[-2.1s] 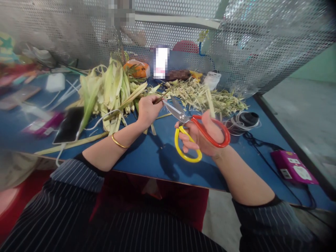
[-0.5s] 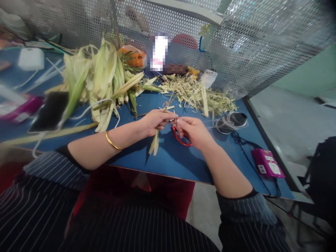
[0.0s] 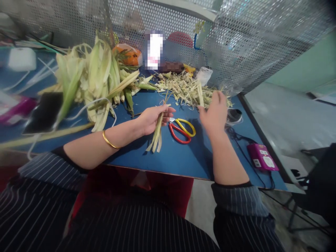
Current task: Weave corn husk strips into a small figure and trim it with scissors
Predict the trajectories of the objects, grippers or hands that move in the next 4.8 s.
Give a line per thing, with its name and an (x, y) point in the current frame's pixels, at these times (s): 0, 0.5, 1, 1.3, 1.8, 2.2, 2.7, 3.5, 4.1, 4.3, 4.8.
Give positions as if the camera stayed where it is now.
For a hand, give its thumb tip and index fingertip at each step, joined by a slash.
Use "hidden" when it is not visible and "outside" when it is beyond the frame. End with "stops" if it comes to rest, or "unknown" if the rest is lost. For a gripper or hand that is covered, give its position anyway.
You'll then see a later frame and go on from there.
red and yellow scissors: (177, 127) (177, 127) (177, 127) (177, 127) (177, 127) (175, 126) (211, 148) (233, 158) hidden hidden hidden
bunch of corn husk strips: (160, 122) (168, 117) (179, 109) (174, 111) (183, 119) (167, 107) (162, 106) (172, 105) (176, 106) (175, 104) (173, 107)
left hand: (169, 105)/(173, 111) (173, 99)/(179, 103) (176, 106)/(184, 99) (182, 106)/(186, 115) (173, 98)/(175, 98) (163, 103)/(165, 104) (159, 101)/(162, 102) (169, 113)/(173, 111) (175, 112)/(176, 117) (174, 110)/(175, 115) (171, 112)/(174, 116)
right hand: (199, 105)/(204, 97) (167, 122)/(169, 125) (182, 115)/(177, 116) (179, 116)/(173, 116) (182, 112)/(183, 115) (169, 122)/(173, 118) (208, 142)/(209, 142) (173, 104)/(172, 108) (181, 98)/(181, 107) (182, 99)/(181, 104) (184, 97)/(191, 93)

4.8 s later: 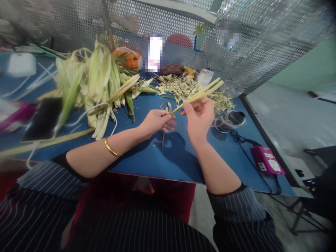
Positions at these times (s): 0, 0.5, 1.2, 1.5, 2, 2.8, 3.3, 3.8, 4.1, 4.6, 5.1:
bunch of corn husk strips: (175, 111) (173, 111) (169, 109) (175, 113) (177, 111) (173, 107) (175, 113) (175, 113) (173, 108) (174, 112) (171, 109)
left hand: (173, 116)/(176, 120) (171, 109)/(173, 114) (166, 105)/(169, 110) (176, 113)/(177, 118) (174, 110)/(176, 115) (170, 107)/(171, 112) (172, 113)/(175, 117) (173, 113)/(175, 116) (168, 107)/(171, 108) (176, 115)/(175, 115) (171, 109)/(171, 110)
right hand: (186, 101)/(193, 97) (175, 115)/(171, 114) (175, 111)/(178, 106) (184, 103)/(185, 107) (187, 102)/(188, 103) (210, 94)/(212, 93) (211, 92)/(210, 98) (213, 94)/(211, 97) (209, 95)/(210, 98) (198, 99)/(211, 94) (180, 109)/(180, 111)

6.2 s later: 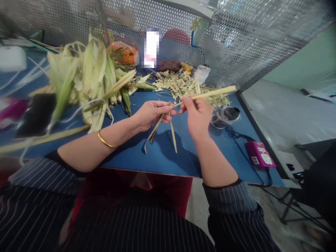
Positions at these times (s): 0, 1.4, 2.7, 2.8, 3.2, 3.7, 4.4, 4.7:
bunch of corn husk strips: (172, 109) (169, 107) (167, 119) (162, 114) (158, 110) (168, 109) (164, 110) (163, 109)
left hand: (173, 108)/(175, 109) (169, 105)/(172, 104) (171, 115)/(171, 118) (167, 109)/(168, 111) (160, 101)/(164, 101) (166, 105)/(169, 106) (164, 101)/(168, 102) (162, 100)/(165, 101)
right hand: (185, 96)/(182, 102) (183, 101)/(179, 105) (173, 110)/(170, 112) (164, 121)/(162, 122) (158, 126)/(157, 126) (179, 104)/(176, 107) (168, 107)/(170, 112) (165, 108)/(168, 116)

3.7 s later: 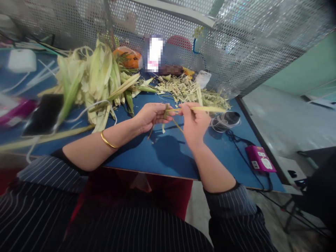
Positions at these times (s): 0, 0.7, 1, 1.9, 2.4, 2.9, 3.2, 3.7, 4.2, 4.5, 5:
left hand: (168, 108)/(171, 109) (167, 104)/(170, 106) (164, 103)/(168, 104) (171, 111)/(170, 116) (170, 112)/(172, 114) (172, 112)/(169, 114) (173, 116)/(173, 112) (169, 107)/(166, 104) (170, 109)/(168, 104) (171, 108)/(169, 107) (171, 106)/(170, 108)
right hand: (181, 107)/(177, 110) (170, 110)/(172, 115) (167, 111)/(169, 119) (176, 108)/(176, 113) (175, 108)/(177, 114) (174, 109)/(178, 115) (174, 109)/(179, 116) (175, 113)/(173, 110) (190, 101)/(182, 102) (185, 103)/(181, 105) (179, 112)/(178, 115)

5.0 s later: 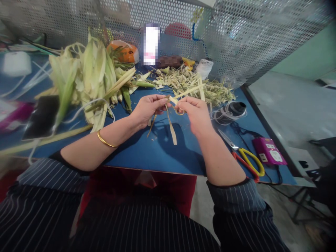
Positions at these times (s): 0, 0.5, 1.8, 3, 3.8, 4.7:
bunch of corn husk strips: (168, 102) (169, 103) (177, 124) (171, 111) (168, 100) (163, 106)
left hand: (169, 100)/(169, 102) (170, 101)/(170, 102) (179, 128)/(179, 127) (177, 112)/(175, 117) (170, 103)/(172, 103) (167, 102)/(169, 102)
right hand: (178, 105)/(177, 110) (178, 106)/(177, 110) (199, 84)/(191, 94) (179, 95)/(178, 103) (183, 97)/(184, 100) (164, 116)/(168, 122)

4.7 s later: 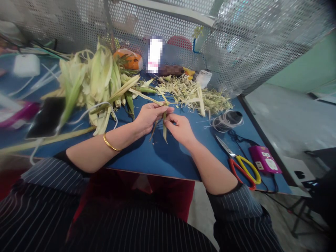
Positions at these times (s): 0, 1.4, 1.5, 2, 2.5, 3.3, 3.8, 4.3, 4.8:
bunch of corn husk strips: (165, 112) (171, 117) (171, 119) (171, 125) (176, 130) (166, 110) (168, 106) (170, 108) (174, 120)
left hand: (169, 108)/(170, 108) (178, 111)/(174, 121) (178, 116)/(174, 123) (180, 127)/(176, 132) (182, 132)/(177, 141) (170, 107)/(170, 111) (168, 104)/(172, 105) (173, 113)/(173, 111) (177, 118)/(176, 122)
right hand: (165, 121)/(169, 127) (176, 106)/(175, 111) (175, 106)/(175, 112) (173, 108)/(177, 117) (171, 110)/(176, 119) (173, 117)/(177, 121) (178, 109)/(177, 111) (172, 112)/(176, 122) (177, 105)/(179, 116)

